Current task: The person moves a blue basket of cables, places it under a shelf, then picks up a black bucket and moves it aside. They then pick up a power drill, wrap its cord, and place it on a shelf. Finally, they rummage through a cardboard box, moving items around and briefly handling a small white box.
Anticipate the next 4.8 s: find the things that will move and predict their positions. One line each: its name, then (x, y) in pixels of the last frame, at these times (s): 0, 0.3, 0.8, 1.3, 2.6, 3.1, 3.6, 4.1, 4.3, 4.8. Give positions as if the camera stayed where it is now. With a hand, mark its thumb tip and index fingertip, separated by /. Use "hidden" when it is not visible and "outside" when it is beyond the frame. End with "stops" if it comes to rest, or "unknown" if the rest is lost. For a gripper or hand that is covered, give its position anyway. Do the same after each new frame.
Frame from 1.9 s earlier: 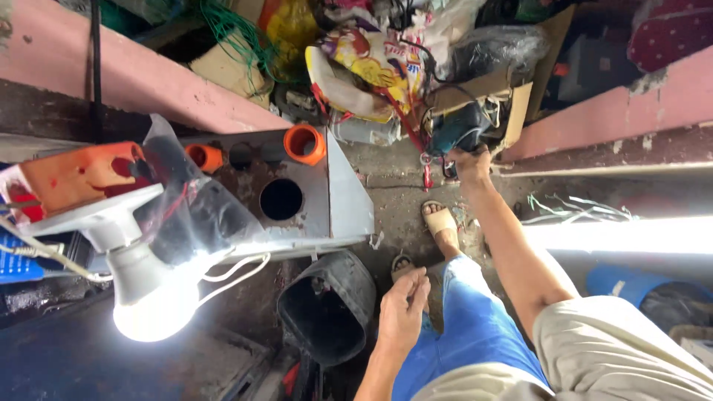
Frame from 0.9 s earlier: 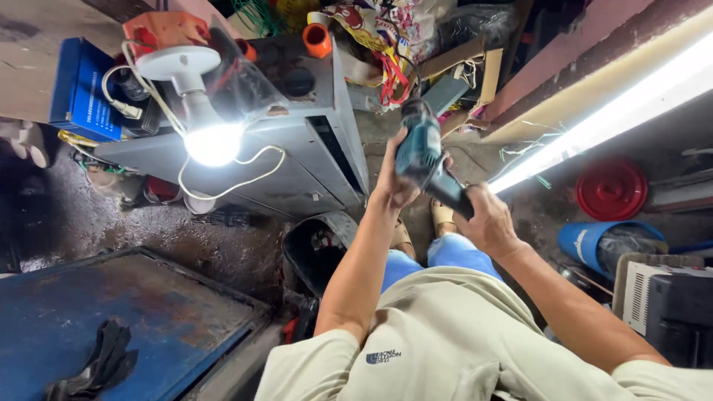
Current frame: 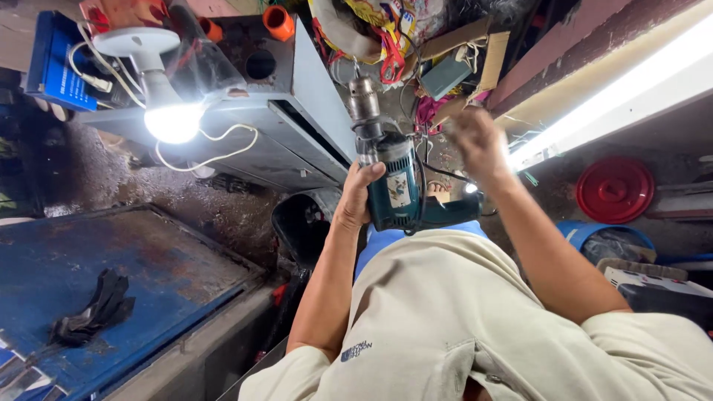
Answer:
teal power drill with black cord: (393, 178) (372, 173) (343, 172) (313, 182) (352, 217) (312, 183) (338, 202) (308, 191) (302, 185) (344, 212)
left hand: (383, 167)/(393, 150) (360, 168)/(371, 139) (330, 169)/(332, 135) (261, 165)/(326, 135) (355, 255)/(352, 188) (329, 198)/(298, 161) (335, 238)/(326, 185) (328, 213)/(301, 167) (321, 197)/(287, 159) (349, 243)/(331, 180)
right hand: (449, 136)/(455, 124) (450, 122)/(442, 116) (458, 145)/(455, 141) (366, 177)/(370, 136) (359, 162)/(365, 153) (389, 221)/(381, 198) (333, 168)/(342, 155) (379, 182)/(384, 186) (386, 216)/(382, 193) (333, 158)/(339, 146)

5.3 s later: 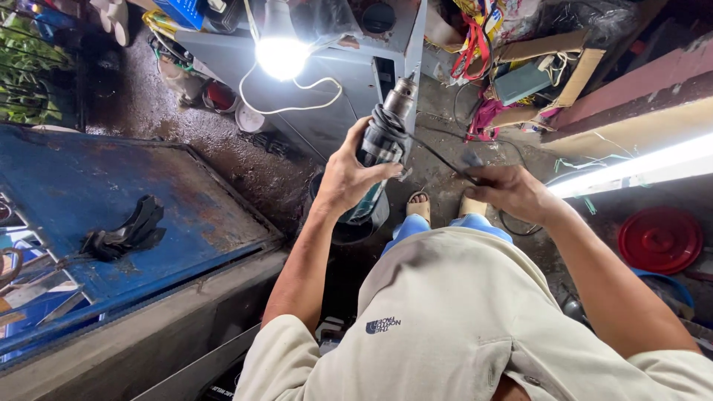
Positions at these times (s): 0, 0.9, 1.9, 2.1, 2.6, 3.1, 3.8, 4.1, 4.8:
teal power drill with black cord: (379, 150) (432, 179) (417, 160) (416, 159) (413, 159) (414, 156) (415, 168) (406, 164) (406, 162)
left hand: (399, 173)/(369, 117) (433, 216)/(410, 117) (406, 144)/(414, 119) (405, 144)/(412, 118) (404, 147)/(408, 118) (403, 142)/(409, 118) (395, 152)/(422, 131) (380, 142)/(409, 123) (385, 142)/(409, 121)
right hand: (467, 194)/(459, 176) (425, 107)/(437, 94) (484, 122)/(481, 125) (489, 127)/(485, 129) (489, 198)/(488, 139) (491, 192)/(476, 171) (515, 116)/(521, 102) (525, 165)/(506, 142) (501, 145)/(484, 117)

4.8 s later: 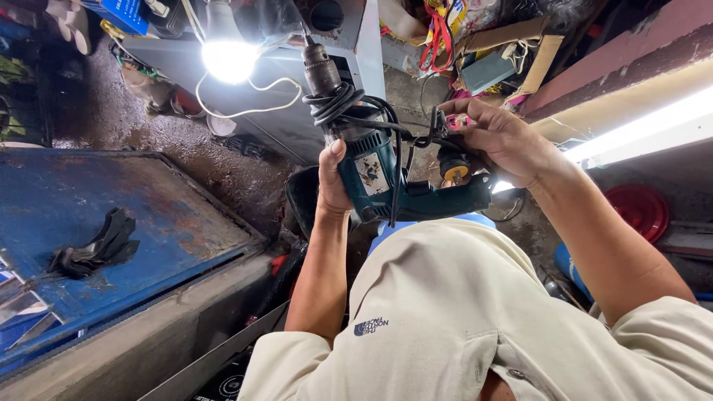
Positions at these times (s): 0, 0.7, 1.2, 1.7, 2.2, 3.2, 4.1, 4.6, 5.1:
teal power drill with black cord: (365, 158) (405, 155) (416, 130) (404, 138) (442, 168) (577, 358) outside outside outside
left hand: (340, 140)/(367, 117) (389, 135)/(398, 110) (405, 109)/(409, 78) (407, 120)/(415, 91) (441, 122)/(469, 121) (574, 358)/(598, 337) outside outside outside
right hand: (457, 137)/(439, 110) (457, 165)/(460, 127) (485, 173)/(489, 143) (455, 183)/(488, 133) (466, 193)/(480, 177) (559, 395)/(572, 389) outside outside outside

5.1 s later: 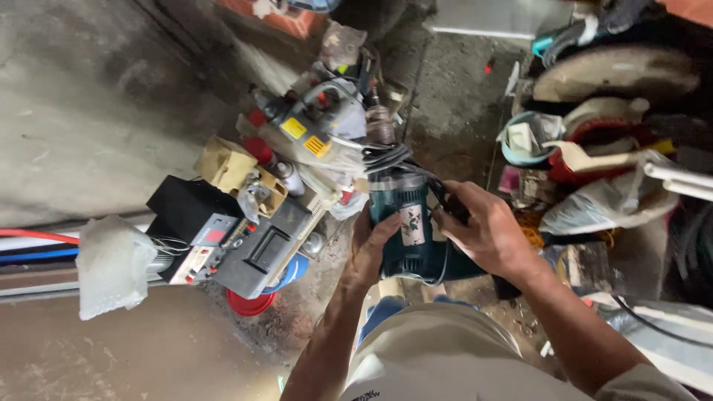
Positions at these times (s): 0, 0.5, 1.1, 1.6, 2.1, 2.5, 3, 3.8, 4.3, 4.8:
teal power drill with black cord: (401, 217) (379, 160) outside outside outside outside outside outside hidden hidden
left hand: (396, 215)/(398, 196) (346, 159)/(369, 144) outside outside outside outside outside outside outside (279, 227)/(262, 231)
right hand: (438, 219)/(441, 185) (428, 153)/(433, 131) outside outside outside outside outside outside outside (264, 141)/(259, 147)

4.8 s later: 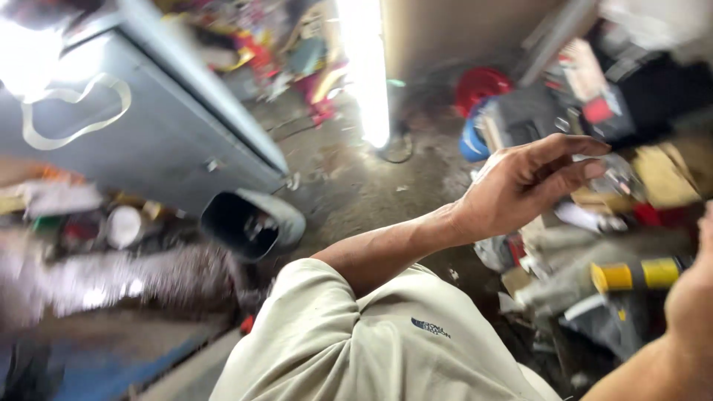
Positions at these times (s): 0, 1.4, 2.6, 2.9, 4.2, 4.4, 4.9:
gray-green plastic case: (306, 53) (306, 53) (306, 53) (306, 53) (319, 56) stops
left hand: (588, 175)/(595, 153) (234, 66)/(231, 55) (239, 27)/(242, 28) (246, 35)/(250, 37) (309, 62)/(307, 65) (313, 65)/(306, 69) (296, 66)/(303, 71)
right hand: (699, 217)/(691, 205) (231, 22)/(230, 14) (247, 23)/(241, 19) (252, 25)/(252, 22) (342, 46)/(349, 32) (349, 45)/(350, 40) (349, 44)/(351, 39)

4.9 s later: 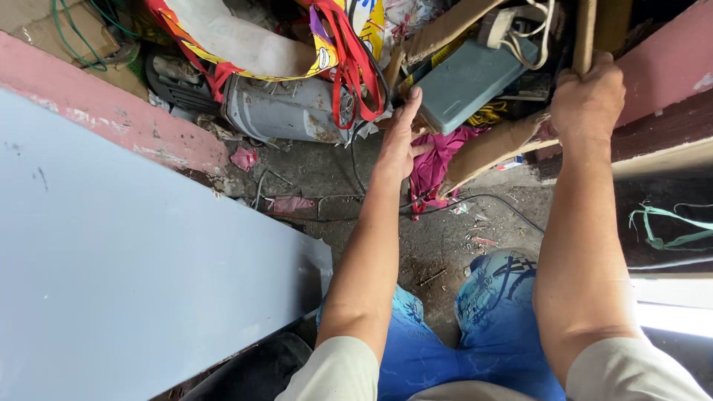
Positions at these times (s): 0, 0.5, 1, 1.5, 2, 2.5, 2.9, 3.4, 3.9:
gray-green plastic case: (471, 80) (472, 79) (476, 76) (474, 71) (475, 98) (461, 108) (384, 74) (266, 55) (272, 66)
white extension cord with plug: (519, 30) (519, 30) (519, 30) (519, 30) (519, 30) (494, 51) (503, 49) stops
left hand: (415, 96)/(413, 100) (443, 88)/(431, 86) (471, 102)/(405, 72) (476, 99)/(429, 80) (452, 101)/(428, 71) (428, 97)/(410, 79) (333, 77)/(320, 55) (303, 76)/(274, 81) (308, 89)/(276, 107)
right hand: (575, 74)/(583, 59) (568, 65)/(582, 50) (563, 66)/(581, 52) (558, 63)/(576, 57) (529, 52)/(545, 43) (496, 72)/(512, 54) (520, 50)/(526, 41) (520, 59)/(521, 45) (477, 74)/(524, 47)

